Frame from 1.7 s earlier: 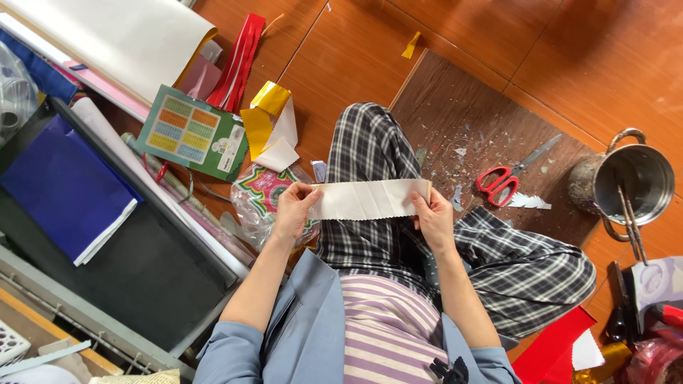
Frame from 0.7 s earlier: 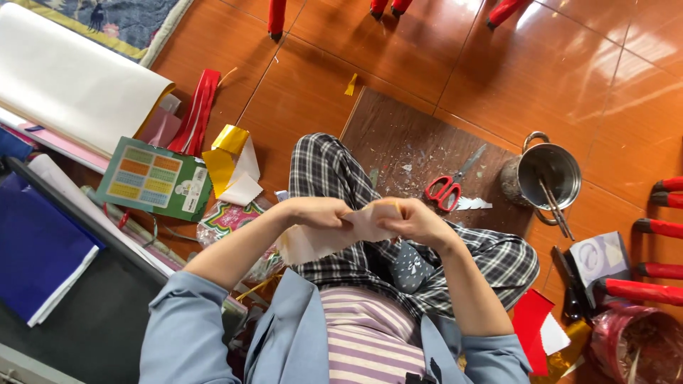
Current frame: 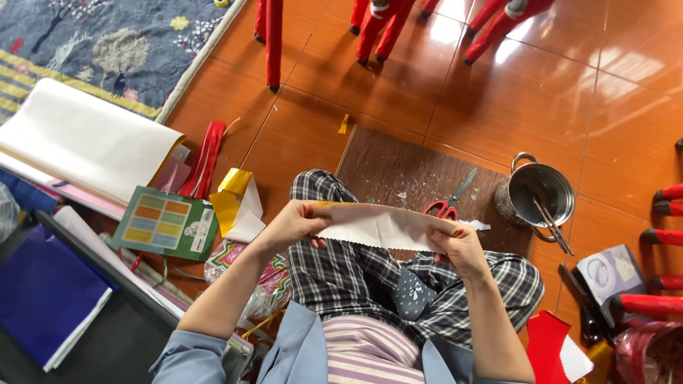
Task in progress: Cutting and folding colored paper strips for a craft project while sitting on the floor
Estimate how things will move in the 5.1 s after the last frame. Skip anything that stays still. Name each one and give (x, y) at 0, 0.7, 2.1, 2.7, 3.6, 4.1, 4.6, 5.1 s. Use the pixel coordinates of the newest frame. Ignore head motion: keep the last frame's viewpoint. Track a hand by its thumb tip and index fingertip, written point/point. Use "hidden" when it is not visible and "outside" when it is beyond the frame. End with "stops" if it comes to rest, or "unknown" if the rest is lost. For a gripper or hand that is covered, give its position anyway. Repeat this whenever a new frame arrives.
gold and white paper strip with zigzag edge: (379, 226) (370, 226) (352, 272) (334, 259) (324, 217) (318, 217) (333, 250) (338, 232)
left hand: (333, 222)/(338, 215) (320, 219)/(325, 212) (346, 274)/(357, 273) (343, 271)/(347, 270) (330, 220)/(337, 210) (317, 209)/(322, 190) (337, 239)/(350, 221) (335, 229)/(349, 212)
right hand: (427, 232)/(425, 225) (424, 236)/(420, 222) (401, 249)/(394, 249) (391, 228)/(381, 207) (335, 246)/(332, 240) (331, 255)/(344, 257) (352, 215)/(357, 193) (356, 204)/(357, 189)

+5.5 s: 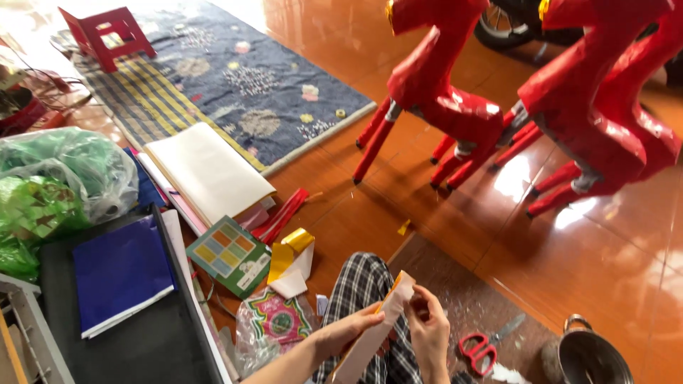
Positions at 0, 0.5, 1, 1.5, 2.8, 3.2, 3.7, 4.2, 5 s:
gold and white paper strip with zigzag edge: (372, 331) (372, 337) (372, 328) (374, 333) (383, 343) (403, 319) (402, 320) (403, 321) (402, 366)
left hand: (386, 315)/(396, 310) (386, 314)/(402, 313) (369, 301)/(391, 331) (377, 307)/(396, 338) (386, 310)/(407, 353) (361, 314)/(371, 303) (366, 314)/(369, 305) (369, 315)/(373, 307) (341, 353)/(348, 359)
right hand: (406, 304)/(413, 287) (410, 307)/(416, 282) (417, 300)/(416, 291) (414, 299)/(417, 285) (422, 315)/(419, 326) (456, 322)/(452, 328) (452, 328)/(450, 334) (448, 325)/(447, 328) (461, 383)/(449, 378)

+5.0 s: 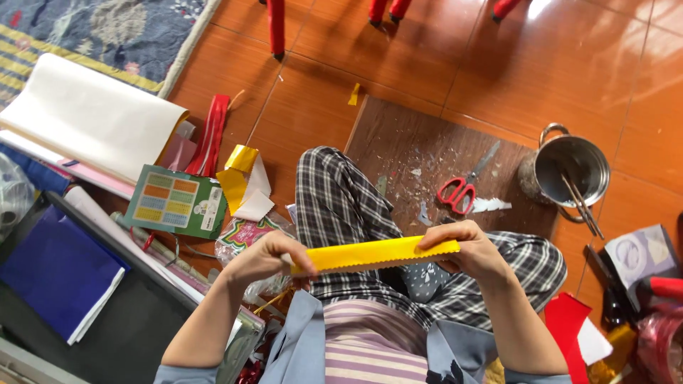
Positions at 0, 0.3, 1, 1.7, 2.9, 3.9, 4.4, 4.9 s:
gold and white paper strip with zigzag edge: (374, 254) (377, 253) (383, 260) (369, 257) (364, 235) (366, 252) (363, 257) (395, 215)
left hand: (308, 268)/(316, 271) (304, 271)/(311, 281) (300, 278)/(297, 289) (373, 254)/(383, 262) (377, 230)/(373, 237) (375, 232)/(377, 255) (373, 237)/(371, 259) (387, 221)/(390, 236)
right hand: (435, 246)/(423, 245) (437, 242)/(426, 246) (457, 255)/(442, 253) (434, 227)/(411, 233) (366, 212)/(367, 210) (378, 201)/(379, 206) (431, 176)/(427, 179) (398, 195)/(398, 197)

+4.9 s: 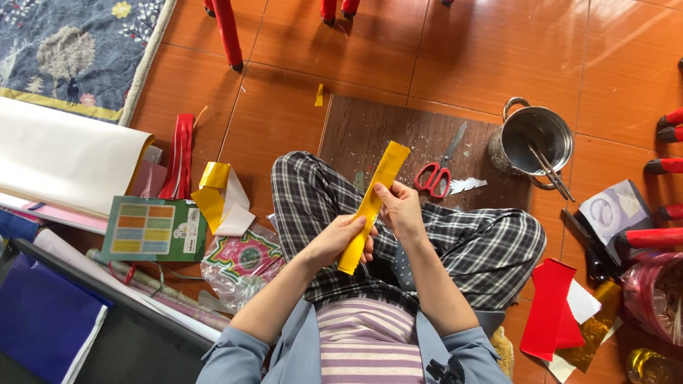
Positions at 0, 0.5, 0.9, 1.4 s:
gold and white paper strip with zigzag edge: (374, 207) (399, 188) (399, 183) (332, 169)
left hand: (366, 215)/(372, 229) (370, 227)/(381, 244) (361, 225)/(371, 219) (371, 201)/(360, 185)
right hand: (373, 188)/(374, 189) (388, 182)/(388, 181) (387, 185)/(389, 184) (353, 185)/(359, 184)

